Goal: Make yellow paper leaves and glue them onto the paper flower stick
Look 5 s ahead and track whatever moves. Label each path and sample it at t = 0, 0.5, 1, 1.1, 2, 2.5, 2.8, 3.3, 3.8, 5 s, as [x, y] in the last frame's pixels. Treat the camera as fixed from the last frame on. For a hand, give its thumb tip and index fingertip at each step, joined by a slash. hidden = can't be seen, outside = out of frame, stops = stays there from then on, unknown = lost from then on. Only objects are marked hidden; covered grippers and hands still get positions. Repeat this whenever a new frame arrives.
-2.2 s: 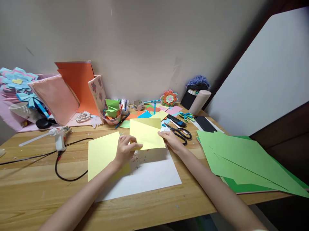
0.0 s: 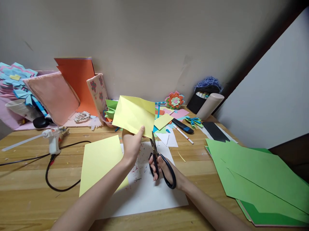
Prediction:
folded yellow paper: [135, 116] [136, 116] [135, 118] [135, 118] [139, 119] [140, 120] [140, 120] [144, 122] [144, 123] [148, 124]
black scissors: [158, 162] [159, 161] [160, 162] [159, 162] [159, 162] [160, 161] [160, 161] [161, 161] [161, 160] [165, 158]
left hand: [144, 126]/[140, 121] [145, 127]/[142, 125] [145, 128]/[143, 127] [144, 128]/[142, 127] [146, 129]/[144, 127] [148, 130]/[146, 128] [148, 131]/[147, 129] [153, 133]/[151, 131] [153, 133]/[153, 133] [158, 135]/[157, 135]
right hand: [158, 155]/[150, 163] [157, 156]/[150, 163] [159, 157]/[153, 164] [158, 157]/[153, 165] [158, 157]/[152, 164] [157, 156]/[153, 164] [157, 155]/[153, 163] [162, 152]/[154, 163] [158, 152]/[154, 161] [163, 149]/[156, 158]

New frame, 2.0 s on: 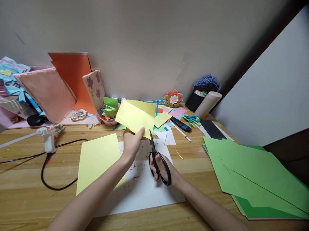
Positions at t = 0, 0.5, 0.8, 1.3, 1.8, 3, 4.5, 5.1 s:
folded yellow paper: [137, 117] [138, 118] [138, 118] [142, 120] [142, 121] [146, 122] [149, 124] [150, 125]
black scissors: [157, 160] [157, 159] [157, 159] [159, 159] [159, 158] [162, 156] [165, 153] [166, 153]
left hand: [144, 127]/[142, 125] [146, 128]/[144, 126] [146, 129]/[145, 127] [151, 131]/[149, 129] [151, 131]/[151, 131] [156, 133]/[155, 133] [158, 137]/[156, 136] [159, 137]/[157, 137]
right hand: [156, 155]/[150, 162] [155, 154]/[151, 162] [155, 153]/[151, 161] [160, 150]/[152, 160] [156, 150]/[152, 159] [161, 147]/[154, 156] [163, 145]/[157, 154] [165, 144]/[158, 154]

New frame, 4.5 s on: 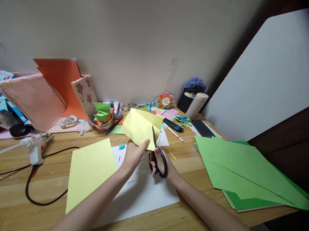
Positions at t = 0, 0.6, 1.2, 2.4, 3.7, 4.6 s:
folded yellow paper: [141, 128] [142, 128] [143, 128] [140, 119] [146, 124] [146, 124]
black scissors: [157, 155] [158, 155] [158, 154] [166, 155] [163, 149] [162, 150]
left hand: [150, 139]/[149, 139] [151, 140]/[149, 140] [152, 141]/[151, 141] [130, 130]/[132, 134] [148, 136]/[149, 139] [148, 134]/[147, 137]
right hand: [155, 147]/[150, 157] [157, 147]/[151, 156] [156, 147]/[151, 156] [182, 137]/[157, 164] [165, 140]/[155, 151] [160, 142]/[156, 151]

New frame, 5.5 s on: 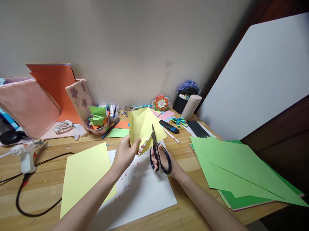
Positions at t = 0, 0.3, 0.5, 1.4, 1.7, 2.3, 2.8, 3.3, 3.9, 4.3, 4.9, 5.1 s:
left hand: [143, 138]/[141, 142] [144, 138]/[142, 142] [144, 138]/[142, 142] [133, 138]/[134, 143] [137, 141]/[138, 147] [139, 141]/[139, 145] [137, 142]/[137, 149] [145, 144]/[144, 149] [147, 144]/[145, 148] stops
right hand: [161, 144]/[152, 154] [158, 144]/[152, 154] [158, 144]/[153, 154] [160, 139]/[149, 160] [160, 137]/[150, 156] [161, 136]/[150, 156] [164, 135]/[149, 156] [162, 138]/[149, 153] [165, 138]/[154, 152] [164, 140]/[154, 152] [159, 141]/[154, 151] [157, 140]/[155, 150]

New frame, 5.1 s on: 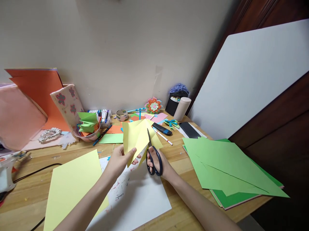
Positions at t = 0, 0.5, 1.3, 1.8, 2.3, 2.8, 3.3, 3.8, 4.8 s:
folded yellow paper: [138, 137] [139, 137] [139, 137] [140, 137] [140, 139] [141, 140] [141, 141] [142, 142] [144, 143]
black scissors: [153, 155] [153, 154] [154, 153] [154, 153] [155, 152] [155, 151] [156, 151] [156, 150] [159, 150]
left hand: [139, 147]/[137, 152] [139, 148]/[137, 154] [141, 149]/[139, 153] [141, 150]/[139, 153] [142, 151]/[139, 154] [142, 152]/[140, 155] [143, 154]/[140, 156] [144, 154]/[141, 156] [147, 157]/[147, 160]
right hand: [149, 145]/[147, 155] [152, 144]/[147, 156] [153, 144]/[149, 156] [154, 143]/[150, 155] [152, 144]/[151, 154] [152, 143]/[151, 153] [154, 142]/[151, 154] [153, 141]/[152, 153] [158, 140]/[153, 156]

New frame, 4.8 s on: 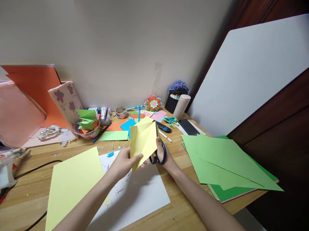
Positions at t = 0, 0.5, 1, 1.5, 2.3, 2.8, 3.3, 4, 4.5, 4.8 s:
folded yellow paper: [143, 140] [143, 141] [138, 136] [137, 131] [132, 134] [112, 127] stops
black scissors: [158, 146] [159, 146] [158, 142] [157, 142] [158, 145] [144, 162] [142, 167] stops
left hand: [146, 153]/[147, 156] [147, 156]/[148, 158] [141, 150]/[140, 153] [131, 139]/[131, 141] [141, 145]/[140, 144] [123, 136]/[122, 135] [124, 138]/[124, 141] [124, 138]/[123, 139] [123, 137]/[122, 136] [126, 138]/[125, 137]
right hand: [157, 137]/[152, 152] [159, 137]/[152, 152] [160, 134]/[152, 145] [152, 138]/[150, 146] [145, 145]/[151, 147] [145, 155]/[138, 168] [142, 161]/[139, 174] [143, 161]/[140, 173] [139, 165]/[139, 173] [139, 165]/[139, 172]

